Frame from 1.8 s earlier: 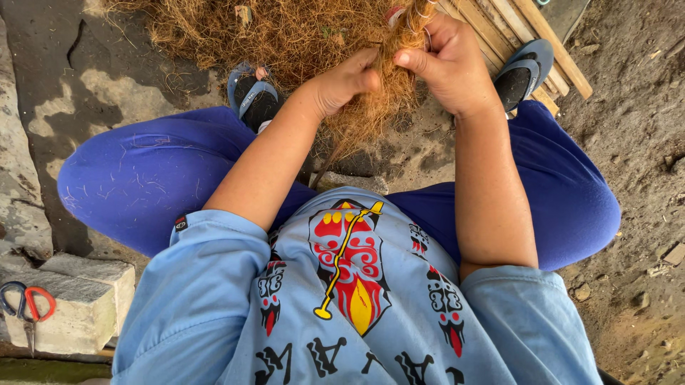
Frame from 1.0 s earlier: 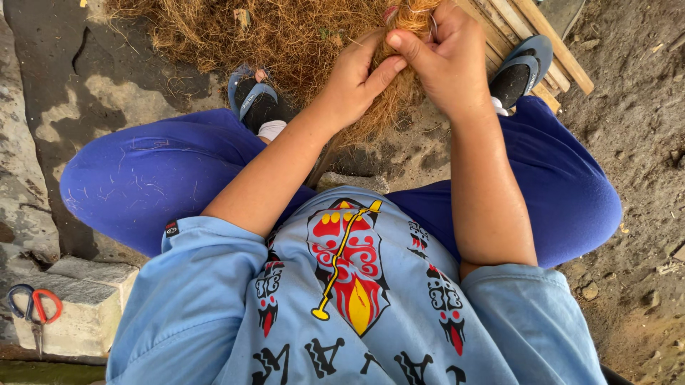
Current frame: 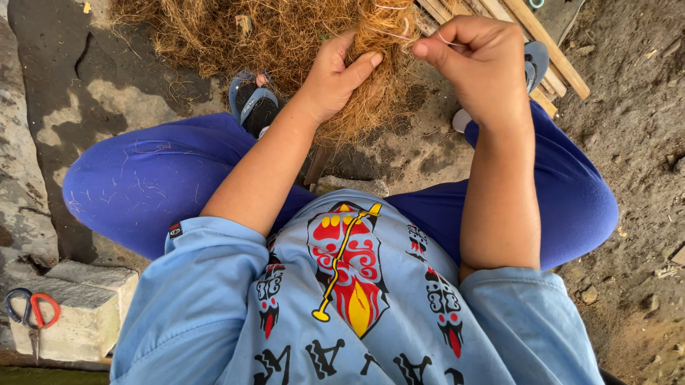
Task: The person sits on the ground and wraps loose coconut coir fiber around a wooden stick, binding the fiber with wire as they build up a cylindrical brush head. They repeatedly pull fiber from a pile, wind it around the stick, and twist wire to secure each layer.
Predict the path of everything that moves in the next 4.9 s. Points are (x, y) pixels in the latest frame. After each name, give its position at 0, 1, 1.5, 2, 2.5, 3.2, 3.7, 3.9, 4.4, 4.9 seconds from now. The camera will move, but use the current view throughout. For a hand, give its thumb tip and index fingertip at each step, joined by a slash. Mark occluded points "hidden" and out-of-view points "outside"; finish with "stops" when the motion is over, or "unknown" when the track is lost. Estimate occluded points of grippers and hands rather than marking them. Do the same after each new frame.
coir-wrapped wooden stick: (377, 48) (376, 76) (410, 52) (398, 57) (394, 50) (391, 50) (386, 55) (378, 46) (373, 53) (387, 69)
thin white binding wire: (409, 38) (425, 9) (461, 11) (444, 21) (440, 18) (434, 26) (391, 40) (395, 40) (385, 43) (402, 46)
left hand: (380, 60)/(388, 37) (358, 46)/(398, 60) (401, 133)/(372, 93) (380, 46)/(366, 44) (404, 70)/(374, 14) (406, 63)/(399, 15) (408, 82)/(403, 32) (401, 57)/(400, 47) (400, 76)/(395, 59) (395, 118)/(406, 103)
right hand: (417, 48)/(428, 53) (400, 62)/(394, 48) (425, 4)/outside (409, 16)/outside (405, 19)/outside (399, 27)/(400, 1) (396, 52)/(412, 31) (405, 59)/(429, 53) (400, 49)/(425, 75) (398, 82)/(388, 64)

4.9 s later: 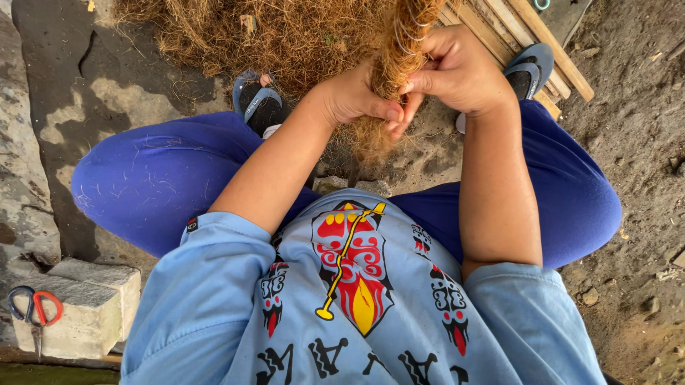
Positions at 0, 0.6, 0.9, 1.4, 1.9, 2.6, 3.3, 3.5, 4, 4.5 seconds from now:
coir-wrapped wooden stick: (392, 71) (403, 67) (382, 58) (389, 60) (397, 57) (403, 47) (383, 53) (381, 50) (397, 61) (400, 58)
thin white binding wire: (407, 48) (441, 18) (400, 30) (408, 38) (419, 43) (426, 0) (403, 15) (409, 15) (423, 46) (432, 12)
left hand: (399, 120)/(411, 104) (396, 61)/(411, 39) (394, 48)/(401, 34) (396, 89)/(403, 83) (400, 85)/(412, 100) (376, 30)/(412, 18) (395, 39)/(395, 12) (397, 42)/(397, 15) (391, 64)/(413, 83) (386, 28)/(420, 26)
right hand: (403, 84)/(393, 65) (400, 29)/(413, 17) (413, 46)/(431, 36) (411, 48)/(432, 54) (409, 55)/(389, 29) (422, 18)/outside (417, 29)/(441, 41) (425, 26)/(444, 49) (421, 63)/(413, 38) (416, 25)/(421, 10)

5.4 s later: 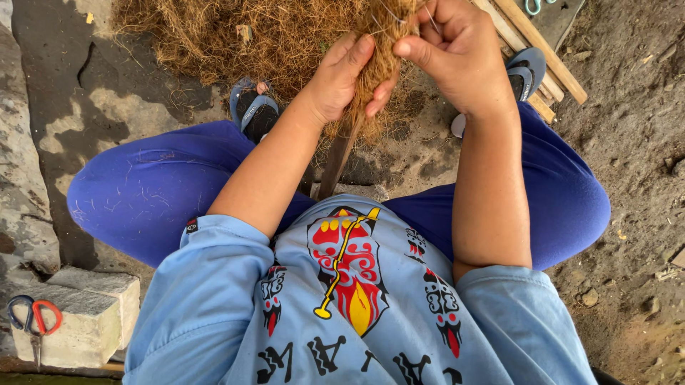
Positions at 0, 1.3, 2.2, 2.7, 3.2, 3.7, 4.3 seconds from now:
coir-wrapped wooden stick: (379, 62) (380, 62) (394, 50) (382, 57) (384, 57) (376, 54) (387, 58)
thin white binding wire: (396, 19) (395, 33) (413, 13) (402, 22) (401, 21) (387, 34) (402, 44)
left hand: (368, 37)/(395, 56) (366, 38)/(402, 65) (397, 44)/(414, 34) (366, 34)/(398, 66) (367, 25)/(404, 65) (364, 21)/(398, 22) (360, 47)/(389, 104)
right hand: (397, 43)/(414, 47) (410, 35)/(425, 41) (402, 19)/(429, 13) (403, 47)/(424, 40) (391, 40)/(397, 8) (399, 45)/(423, 67) (395, 80)/(394, 42)

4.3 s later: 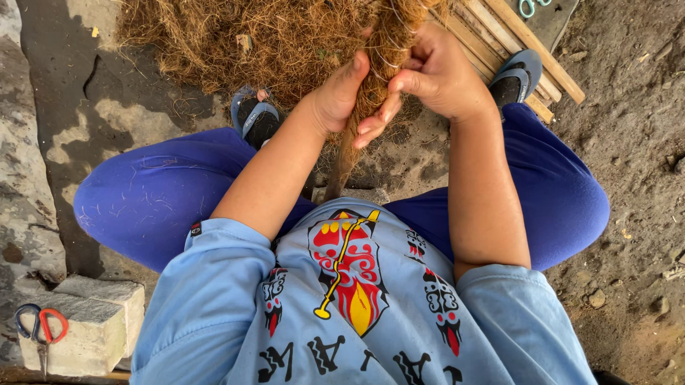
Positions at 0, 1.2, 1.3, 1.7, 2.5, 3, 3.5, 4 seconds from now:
coir-wrapped wooden stick: (383, 62) (385, 64) (386, 66) (401, 51) (365, 48) (376, 47) (417, 53) (466, 44)
thin white binding wire: (398, 48) (396, 51) (397, 55) (409, 31) (374, 39) (385, 35) (428, 32) (440, 71)
left hand: (357, 53)/(387, 107) (382, 115)/(385, 119) (380, 120)/(386, 121) (395, 79)/(406, 88) (365, 49)/(381, 66) (378, 48)/(390, 72) (396, 65)/(426, 80) (325, 88)/(315, 68)
right hand: (392, 83)/(390, 47) (390, 93)/(393, 57) (385, 96)/(383, 62) (385, 60)/(398, 23) (390, 43)/(409, 63) (389, 58)/(386, 32) (409, 67)/(410, 39) (439, 83)/(449, 55)

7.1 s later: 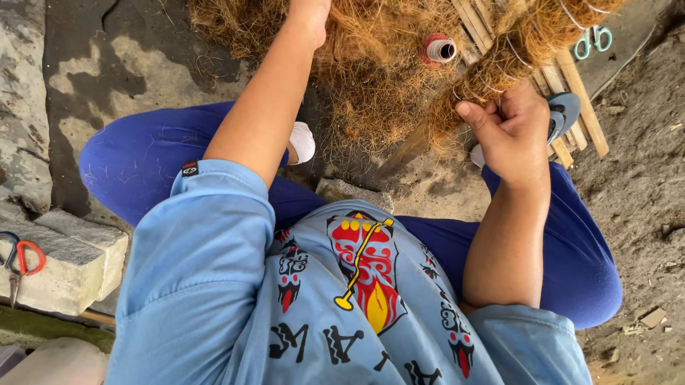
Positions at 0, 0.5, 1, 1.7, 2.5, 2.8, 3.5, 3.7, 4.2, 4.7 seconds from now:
coir-wrapped wooden stick: (492, 73) (487, 76) (485, 79) (486, 87) (488, 79) (486, 80) (473, 79) (476, 79) (479, 82) (488, 83)
thin white binding wire: (460, 94) (454, 95) (453, 96) (454, 110) (462, 96) (458, 96) (451, 93) (452, 93) (456, 95) (460, 103)
clump of loose coir fiber: (353, 27) (354, 32) (336, 26) (345, 49) (350, 36) (352, 30) (380, 56) (375, 65) (349, 41) (317, 37)
left hand: outside outside outside (334, 69)/(344, 51) unknown
right hand: (462, 107)/(479, 92) (458, 106)/(481, 101) (457, 106)/(475, 87) (454, 120)/(478, 122) (462, 105)/(482, 95) (459, 104)/(480, 83) (450, 101)/(470, 89) (454, 101)/(472, 83) (457, 104)/(480, 93) (460, 110)/(489, 114)

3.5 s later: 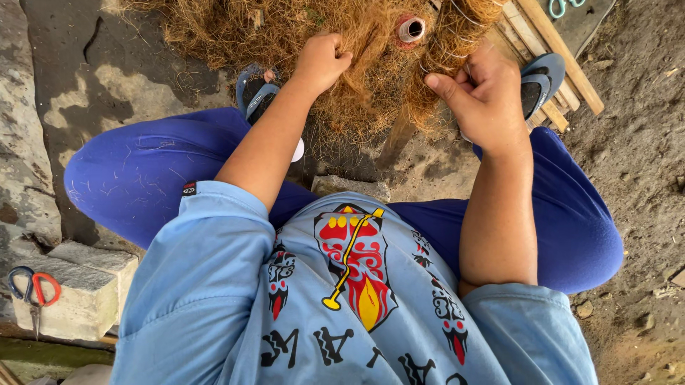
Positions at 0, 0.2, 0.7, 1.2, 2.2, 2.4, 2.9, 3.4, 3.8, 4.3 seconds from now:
coir-wrapped wooden stick: (447, 51) (450, 51) (454, 54) (463, 54) (518, 57) (519, 57) (508, 51) (471, 38) (432, 35) (430, 33)
thin white binding wire: (428, 70) (428, 69) (433, 71) (439, 78) (446, 110) (442, 115) (453, 88) (445, 54) (412, 49) (410, 45)
clump of loose coir fiber: (359, 48) (355, 58) (324, 37) (293, 39) (339, 22) (342, 19) (355, 9) (362, 28) (368, 47) (348, 30)
left hand: (354, 53)/(343, 40) (344, 52)/(338, 26) (334, 8)/(328, 5) outside (357, 12)/outside (365, 28)/(335, 14) outside unknown
right hand: (428, 78)/(446, 62) (432, 77)/(447, 55) (436, 80)/(457, 65) (440, 85)/(470, 85) (449, 119)/(466, 111) (445, 122)/(467, 124) (458, 96)/(477, 80) (451, 62)/(465, 38) (419, 58)/(433, 28) (415, 54)/(427, 21)

